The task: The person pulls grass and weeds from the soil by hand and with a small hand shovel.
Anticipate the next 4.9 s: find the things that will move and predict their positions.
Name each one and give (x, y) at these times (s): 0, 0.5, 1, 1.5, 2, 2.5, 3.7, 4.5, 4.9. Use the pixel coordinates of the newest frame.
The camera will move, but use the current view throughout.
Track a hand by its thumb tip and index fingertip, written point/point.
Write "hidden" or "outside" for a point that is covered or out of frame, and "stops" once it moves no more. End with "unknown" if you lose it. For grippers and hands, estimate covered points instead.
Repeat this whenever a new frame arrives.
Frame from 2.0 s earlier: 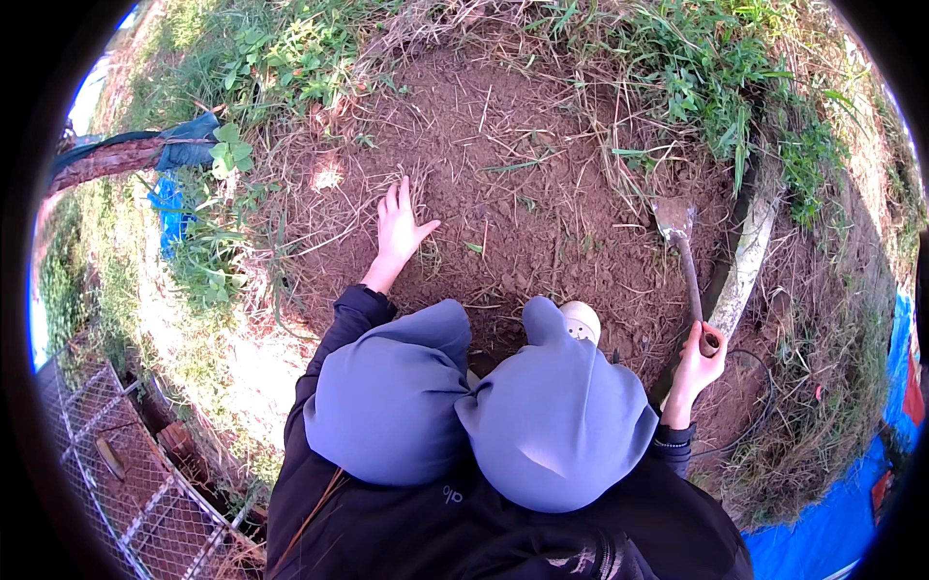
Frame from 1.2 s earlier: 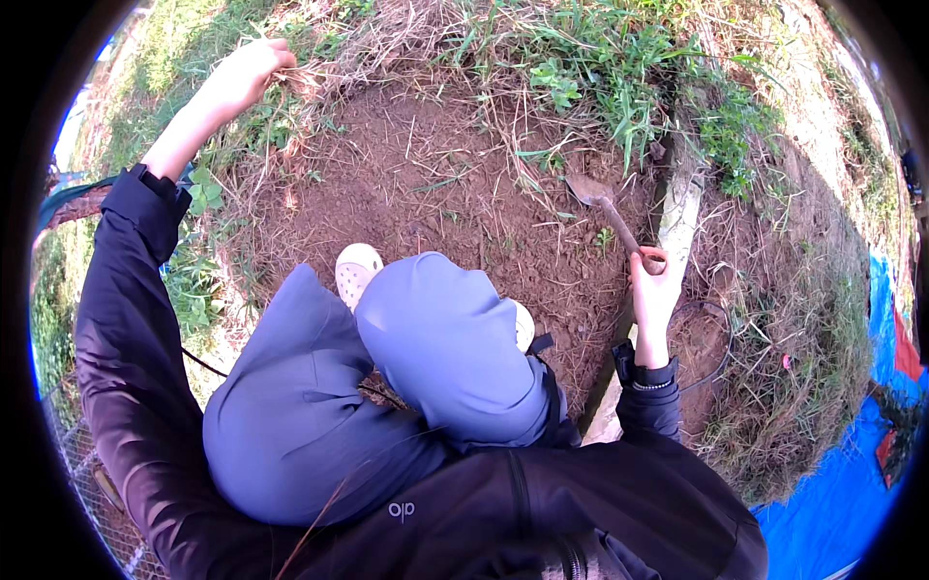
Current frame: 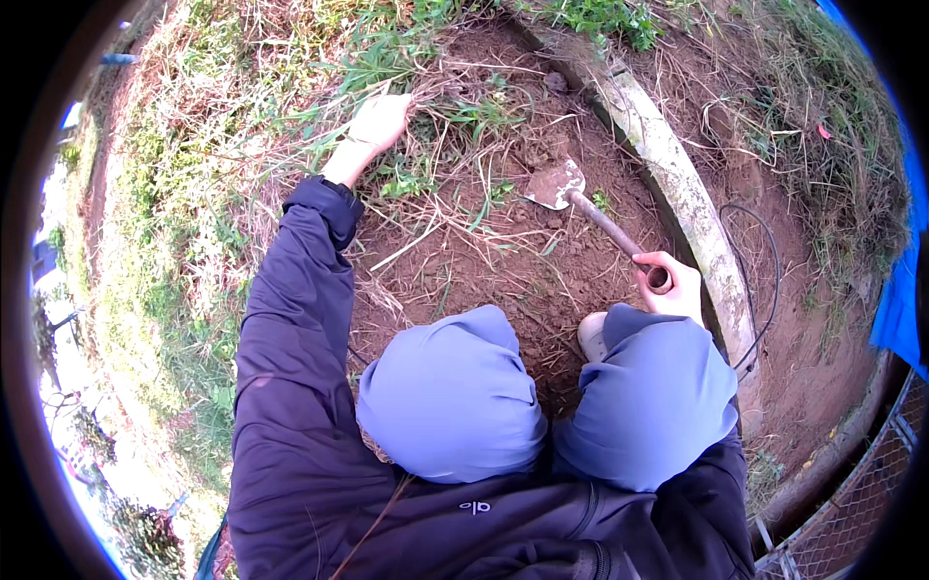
small metal hand shovel: (595, 217) (542, 154) (604, 201) (526, 145) (502, 132) (504, 105) (486, 62) (516, 96) (462, 65)
bunch of green weeds and grass: (399, 99) (366, 130) (422, 102) (393, 119) (383, 111) (386, 102) (355, 217) (341, 234) (346, 216)
left hand: (407, 108)/(405, 107) (351, 138)/(344, 118) (479, 130)/(510, 84) (388, 117)/(391, 100) (379, 92)/(374, 91) (385, 96)/(372, 101) (352, 232)/(347, 225) (325, 257)/(313, 253) (338, 231)/(324, 229)
right hand: (641, 276)/(639, 260) (581, 200)/(580, 186) (649, 268)/(648, 252) (560, 192)/(561, 178) (535, 180)/(534, 165) (534, 143)/(533, 131) (498, 83)/(501, 75) (568, 126)/(559, 118) (483, 88)/(489, 87)

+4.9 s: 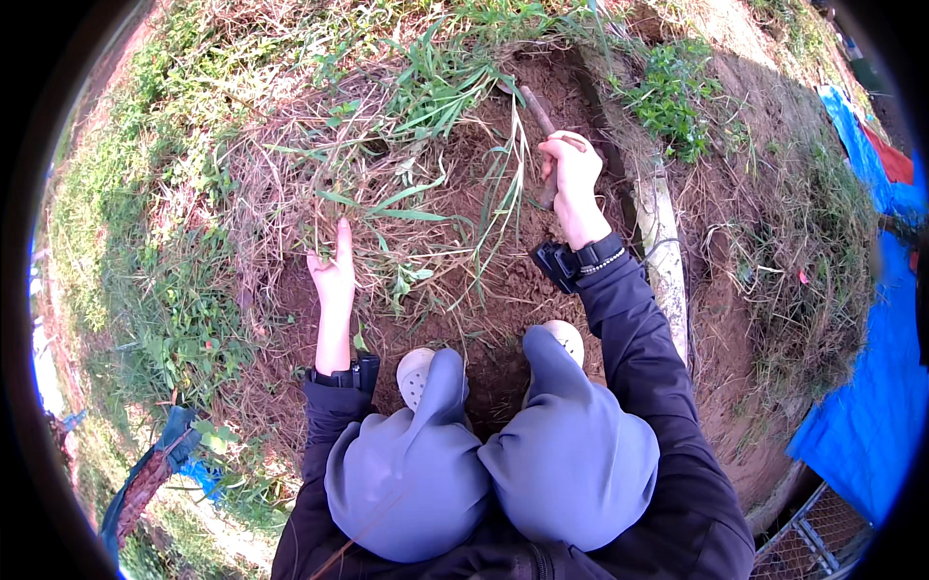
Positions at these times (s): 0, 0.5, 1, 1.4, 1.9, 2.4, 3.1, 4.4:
small metal hand shovel: (537, 113) (576, 164) (544, 106) (567, 160) (578, 189) (581, 167) (595, 105) (593, 66)
bunch of green weeds and grass: (363, 215) (358, 228) (371, 208) (473, 138) (465, 66) (451, 93) (439, 110) (450, 134)
left hand: (344, 224)/(327, 214) (340, 243)/(324, 232) (370, 226)/(352, 210) (510, 91)/(556, 77) (478, 25)/(496, 14) (455, 64)/(453, 59) (460, 75)/(426, 74) (464, 90)/(434, 95)
right hand: (545, 143)/(552, 146) (605, 213)/(605, 207) (556, 129)/(557, 131) (580, 212)/(585, 206) (577, 229)/(583, 221) (591, 237)/(598, 229) (595, 188)/(599, 177) (595, 142)/(594, 136)

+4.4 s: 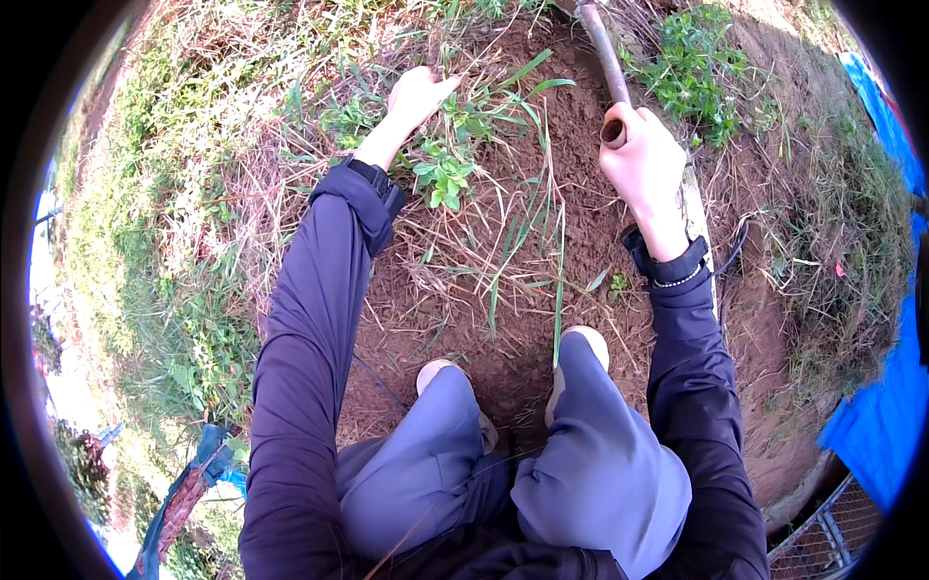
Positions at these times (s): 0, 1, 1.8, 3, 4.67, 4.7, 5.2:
small metal hand shovel: (601, 43) (591, 57) (592, 66) (572, 135) (602, 105) (584, 120) (611, 102)
bunch of green weeds and grass: (453, 130) (478, 150) (362, 207) (465, 132) (475, 130) (490, 129) (420, 150)
left hand: (461, 81)/(431, 89) (483, 89)/(460, 103) (318, 190)/(307, 202) (472, 100)/(465, 72) (495, 83)/(451, 76) (518, 83)/(474, 72) (433, 96)/(412, 97)
right hand: (612, 133)/(610, 127) (587, 146)/(588, 141) (591, 177)/(591, 173) (581, 220)/(580, 218) (591, 208)/(592, 203) (587, 209)/(588, 204) (602, 216)/(610, 209)

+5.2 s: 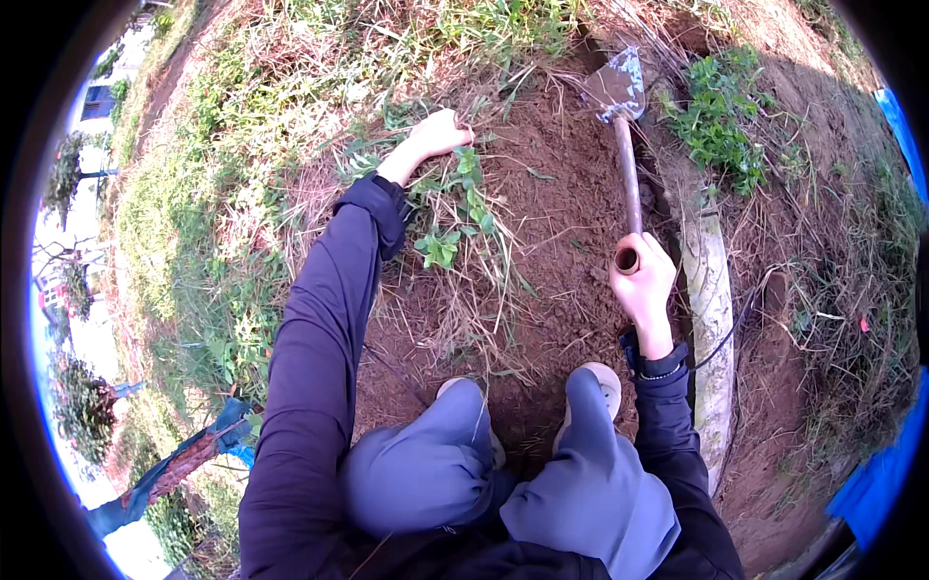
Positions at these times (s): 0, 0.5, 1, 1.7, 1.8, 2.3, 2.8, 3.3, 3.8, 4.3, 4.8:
small metal hand shovel: (626, 149) (579, 125) (540, 160) (525, 199) (571, 186) (590, 245) (549, 250) (508, 224) (533, 214) (529, 171) (530, 178)
bunch of green weeds and grass: (457, 186) (463, 187) (413, 205) (431, 226) (436, 231) (428, 225) (314, 242) (399, 209) (444, 191) (454, 189) (455, 194)
left hand: (471, 137)/(453, 136) (475, 141)/(468, 146) (410, 171)/(409, 161) (452, 205)/(433, 169) (443, 202)/(434, 177) (449, 182)/(416, 177) (292, 188)/(284, 177) (426, 165)/(413, 109) (455, 138)/(438, 131) (471, 135)/(442, 133) (464, 142)/(437, 143)
right hand: (614, 258)/(621, 251) (560, 208)/(560, 203) (545, 234)/(543, 229) (559, 281)/(557, 274) (586, 298)/(584, 291) (593, 359)/(595, 354) (570, 338)/(572, 330) (528, 299)/(533, 293) (556, 297)/(556, 289) (542, 237)/(540, 233) (550, 254)/(549, 252)

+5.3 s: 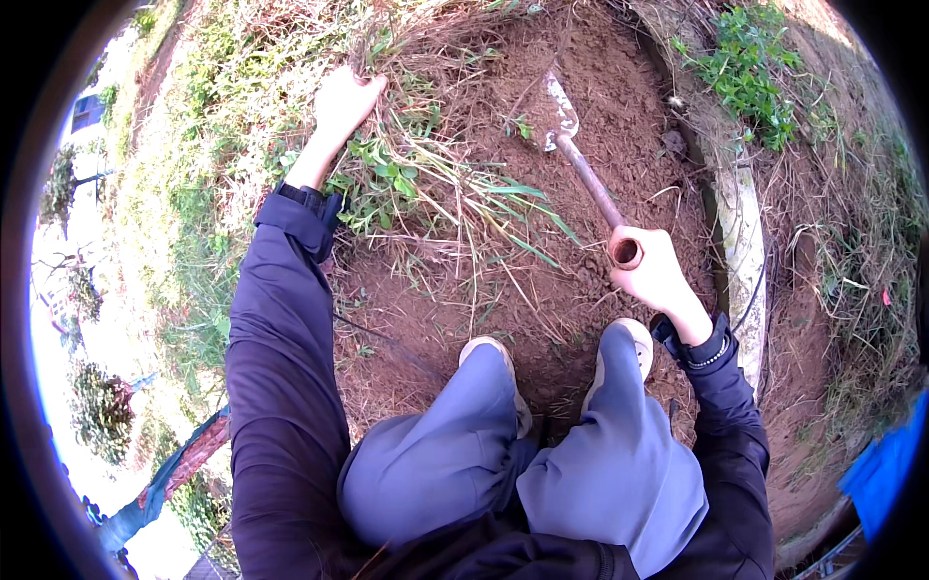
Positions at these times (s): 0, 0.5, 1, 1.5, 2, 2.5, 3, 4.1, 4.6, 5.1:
small metal hand shovel: (579, 164) (522, 133) (542, 107) (529, 91) (550, 109) (534, 224) (492, 215) (503, 244) (531, 257) (500, 252)
bunch of green weeds and grass: (399, 138) (339, 176) (463, 147) (419, 119) (433, 172) (318, 276) (405, 225) (315, 286) (380, 237) (343, 228)
left hand: (384, 79)/(359, 90) (318, 135)/(307, 131) (483, 102)/(461, 78) (425, 62)/(393, 68) (438, 129)/(399, 139) (302, 260)/(285, 277) (415, 216)/(405, 179) (304, 272)/(284, 242) (385, 221)/(383, 192) (340, 198)/(324, 172)
right hand: (616, 268)/(619, 258) (549, 211)/(550, 202) (565, 175)/(564, 168) (550, 157)/(546, 154) (575, 185)/(576, 177) (605, 307)/(603, 297) (551, 277)/(547, 267) (573, 312)/(571, 305) (591, 338)/(591, 329) (561, 322)/(557, 316)

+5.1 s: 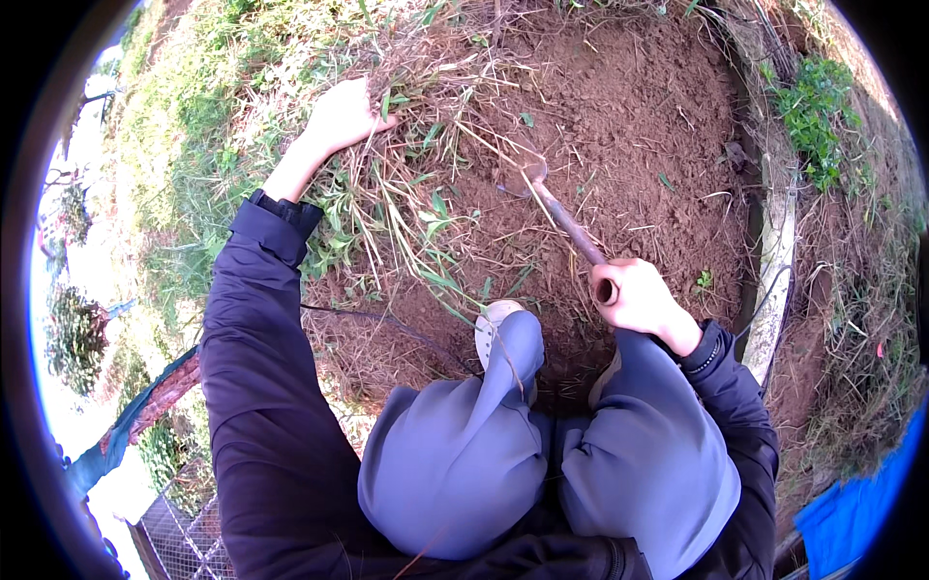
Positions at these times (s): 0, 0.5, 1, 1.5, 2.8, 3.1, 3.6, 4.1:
small metal hand shovel: (557, 213) (524, 182) (506, 143) (571, 184) (748, 238) (792, 302) (817, 341) (901, 349)
bunch of green weeds and grass: (385, 152) (391, 150) (364, 190) (437, 148) hidden hidden (889, 308) (889, 308)
left hand: (389, 118)/(376, 88) (381, 123)/(355, 105) (345, 198)/(349, 160) (436, 134)/(441, 108) unknown
right hand: (605, 298)/(603, 291) (567, 258)/(565, 251) (540, 219)/(542, 212) (612, 274)/(614, 261) (741, 345)/(746, 337) (758, 401)/(764, 394) (777, 426)/(784, 421) (895, 391)/(895, 392)

